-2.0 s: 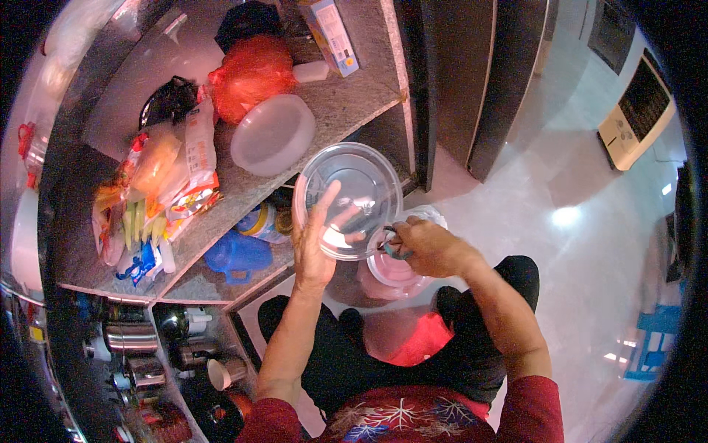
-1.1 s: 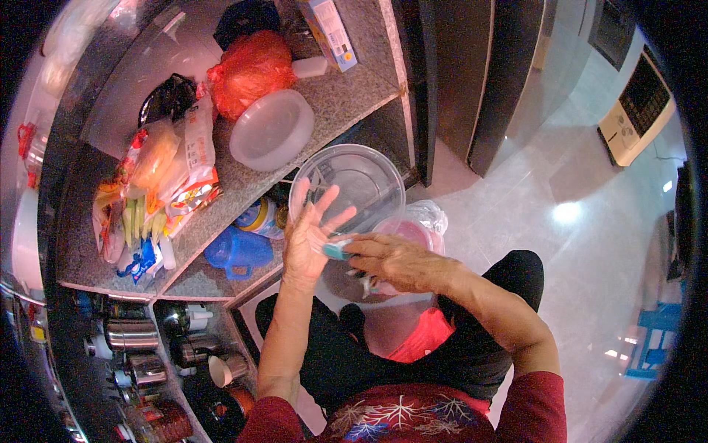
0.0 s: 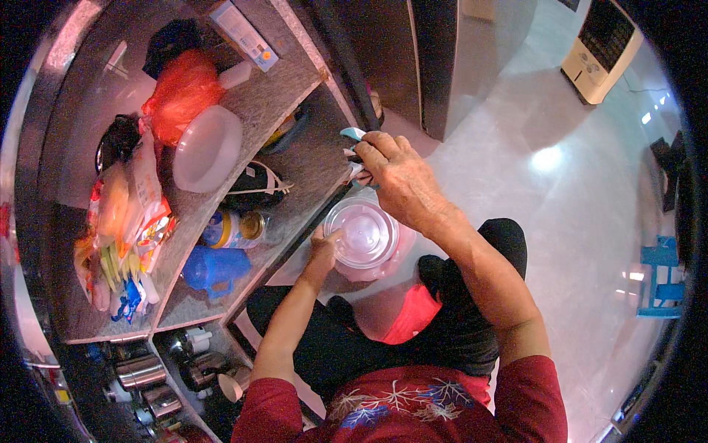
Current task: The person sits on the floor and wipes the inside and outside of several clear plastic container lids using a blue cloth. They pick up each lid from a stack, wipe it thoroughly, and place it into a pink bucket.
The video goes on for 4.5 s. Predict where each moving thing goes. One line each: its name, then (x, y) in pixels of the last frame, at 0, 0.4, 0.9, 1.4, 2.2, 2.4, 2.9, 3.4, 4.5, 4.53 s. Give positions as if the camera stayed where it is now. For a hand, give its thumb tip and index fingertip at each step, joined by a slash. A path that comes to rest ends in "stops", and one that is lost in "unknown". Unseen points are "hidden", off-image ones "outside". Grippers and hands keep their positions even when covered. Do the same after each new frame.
blue patterned cloth: (354, 153) (354, 155) (352, 157) (356, 155) (339, 163) (336, 162) (329, 168) (322, 142) (250, 199) (251, 196)
clear round plastic lid: (208, 148) (208, 148) (208, 148) (208, 148) (206, 149) (205, 151) (206, 149) (184, 141) (316, 172) (315, 175)
left hand: (340, 229)/(335, 224) (331, 238)/(326, 231) (336, 245)/(327, 229) (333, 218)/(311, 201) (201, 163)/(201, 160) (202, 164)/(203, 161) (207, 168)/(205, 164) (196, 171)/(188, 160) (296, 233)/(277, 190) (298, 233)/(277, 189)
right hand: (372, 172)/(363, 146) (367, 177)/(360, 151) (365, 178)/(357, 154) (370, 174)/(357, 150) (356, 182)/(343, 158) (351, 182)/(340, 158) (343, 184)/(332, 162) (343, 171)/(324, 133) (275, 244)/(252, 201) (276, 234)/(253, 192)

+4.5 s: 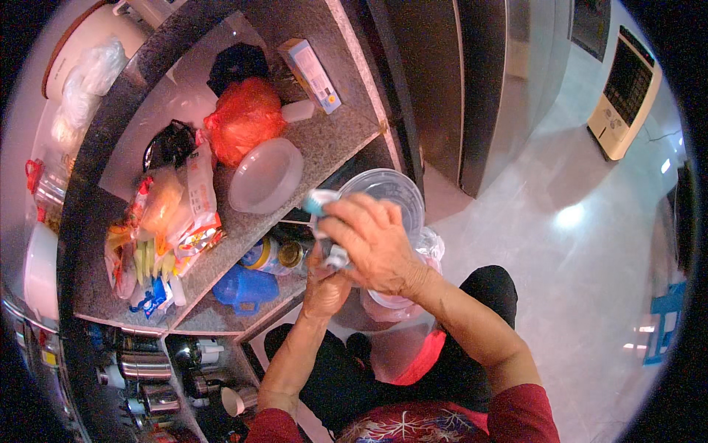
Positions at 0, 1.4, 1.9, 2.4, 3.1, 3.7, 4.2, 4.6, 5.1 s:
blue patterned cloth: (324, 224) (395, 185) (313, 273) (386, 200) (394, 198) (374, 217) (322, 254) (381, 191) (363, 228)
clear round plastic lid: (374, 216) (364, 235) (359, 225) (363, 237) (377, 245) (372, 249) (382, 233) (357, 232) (365, 261)
left hand: (355, 264)/(340, 223) (352, 258)/(331, 206) (286, 236)/(323, 206) (356, 259)/(338, 213) (350, 274)/(353, 226) (368, 266)/(362, 228) (364, 263)/(350, 231) (357, 258)/(340, 213) (370, 278)/(369, 240)
right hand: (339, 260)/(328, 221) (390, 192)/(398, 168) (341, 295)/(323, 278) (383, 207)/(386, 181) (382, 221)/(380, 187) (371, 234)/(372, 202) (333, 271)/(321, 238) (379, 199)/(381, 171) (367, 238)/(356, 221)

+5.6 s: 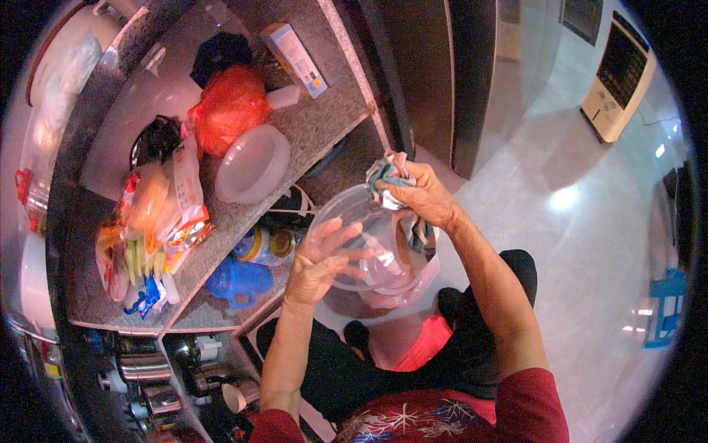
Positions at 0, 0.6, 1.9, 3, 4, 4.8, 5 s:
blue patterned cloth: (393, 186) (370, 227) (347, 196) (374, 203) (341, 197) (383, 207) (343, 225)
clear round plastic lid: (361, 237) (326, 188) (374, 237) (373, 231) (371, 223) (347, 210) (352, 205)
left hand: (340, 262)/(336, 219) (304, 221)/(278, 194) (344, 234)/(351, 212) (330, 226)/(333, 200) (319, 220)/(324, 197) (314, 220)/(302, 192) (312, 218)/(304, 193)
right hand: (379, 190)/(372, 180) (375, 204)/(365, 208) (356, 212)/(349, 180) (361, 230)/(367, 189) (354, 221)/(349, 190) (387, 236)/(385, 214) (360, 258)/(349, 233)

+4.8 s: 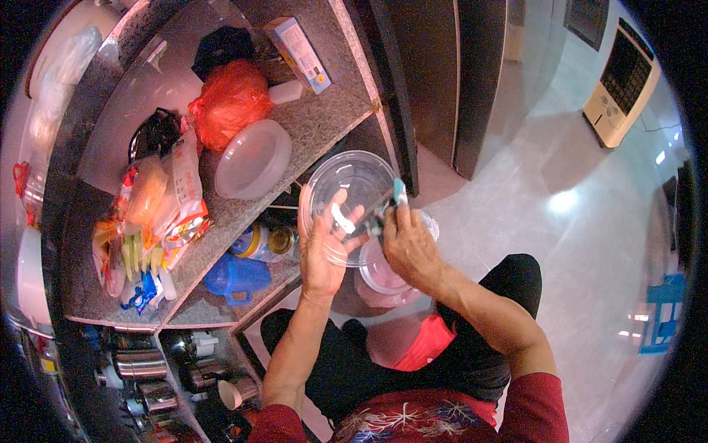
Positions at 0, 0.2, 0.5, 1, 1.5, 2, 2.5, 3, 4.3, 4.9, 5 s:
blue patterned cloth: (387, 206) (347, 223) (370, 181) (305, 246) (326, 205) (365, 174) (326, 262) (344, 195) (322, 262) (374, 230) (359, 246)
clear round plastic lid: (352, 208) (357, 202) (350, 211) (351, 218) (367, 230) (362, 223) (348, 216) (367, 242) (353, 227) stops
left hand: (318, 217)/(306, 188) (316, 216)/(308, 190) (313, 222)/(306, 191) (270, 226)/(310, 194) (314, 223)/(324, 200) (314, 220)/(322, 191) (300, 220)/(303, 194) (323, 225)/(326, 202) (301, 226)/(315, 202) (314, 223)/(308, 201) (314, 223)/(307, 202)
right hand: (391, 235)/(390, 213) (364, 258)/(353, 231) (378, 198)/(378, 166) (331, 267)/(309, 241) (345, 222)/(332, 189) (375, 193)/(373, 158) (352, 280)/(328, 265) (371, 221)/(358, 200) (344, 280)/(321, 261) (374, 258)/(371, 235) (364, 276)/(357, 253)

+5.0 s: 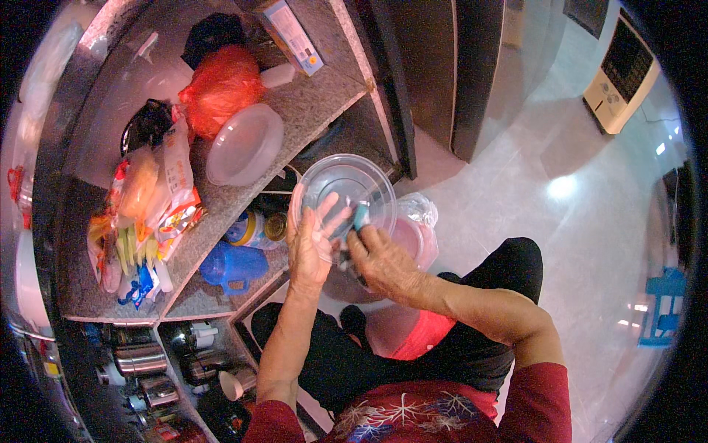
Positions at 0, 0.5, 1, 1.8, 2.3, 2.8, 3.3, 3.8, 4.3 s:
blue patterned cloth: (354, 230) (382, 183) (376, 196) (380, 187) (385, 183) (376, 188) (375, 176) (381, 169) (403, 134)
clear round plastic lid: (344, 207) (366, 231) (389, 246) stops
clear round plastic lid: (244, 145) (244, 145) (244, 145) (244, 145) (244, 145) (242, 145) (231, 129) (329, 168) (325, 189)
left hand: (306, 208)/(299, 187) (339, 220)/(328, 207) (362, 233)/(354, 219) (365, 243)/(356, 227) (365, 229)/(348, 211) (248, 168)/(243, 158) (247, 164)/(246, 157) (338, 228)/(320, 207) (313, 229)/(288, 177)
right hand: (360, 261)/(352, 237) (394, 207)/(379, 174) (387, 211)/(377, 184) (395, 208)/(379, 172) (400, 202)/(385, 168) (390, 207)/(375, 174) (379, 193)/(368, 161) (371, 176)/(368, 162) (401, 137)/(405, 113)

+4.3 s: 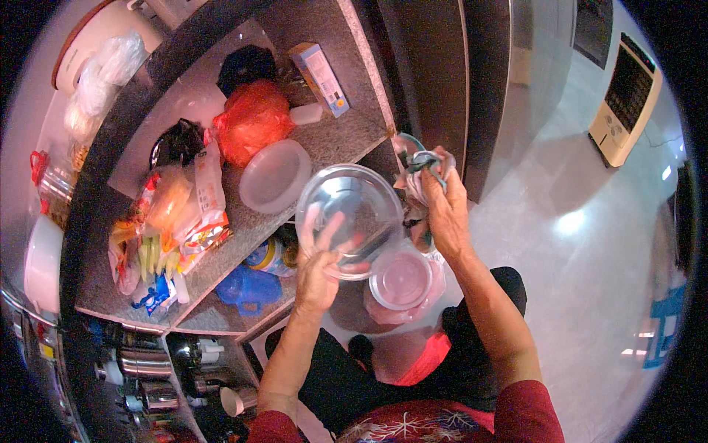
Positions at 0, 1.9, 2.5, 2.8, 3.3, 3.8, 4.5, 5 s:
blue patterned cloth: (420, 177) (371, 194) (335, 212) (338, 267) (381, 204) (344, 247) (334, 227) (416, 230)
clear round plastic lid: (350, 221) (376, 246) (376, 235) (359, 224) (357, 233) (357, 220) (400, 264) (389, 257)
left hand: (337, 255)/(317, 208) (354, 255)/(329, 210) (301, 238)/(331, 217) (323, 235)/(310, 208) (332, 241)/(316, 211) (313, 239)/(307, 211) (349, 263)/(346, 235) (354, 252)/(347, 220)
right hand: (419, 179)/(424, 158) (380, 212)/(375, 176) (344, 250)/(336, 203) (360, 285)/(339, 258) (395, 221)/(391, 192) (357, 283)/(343, 255) (353, 269)/(333, 241) (416, 223)/(408, 195)

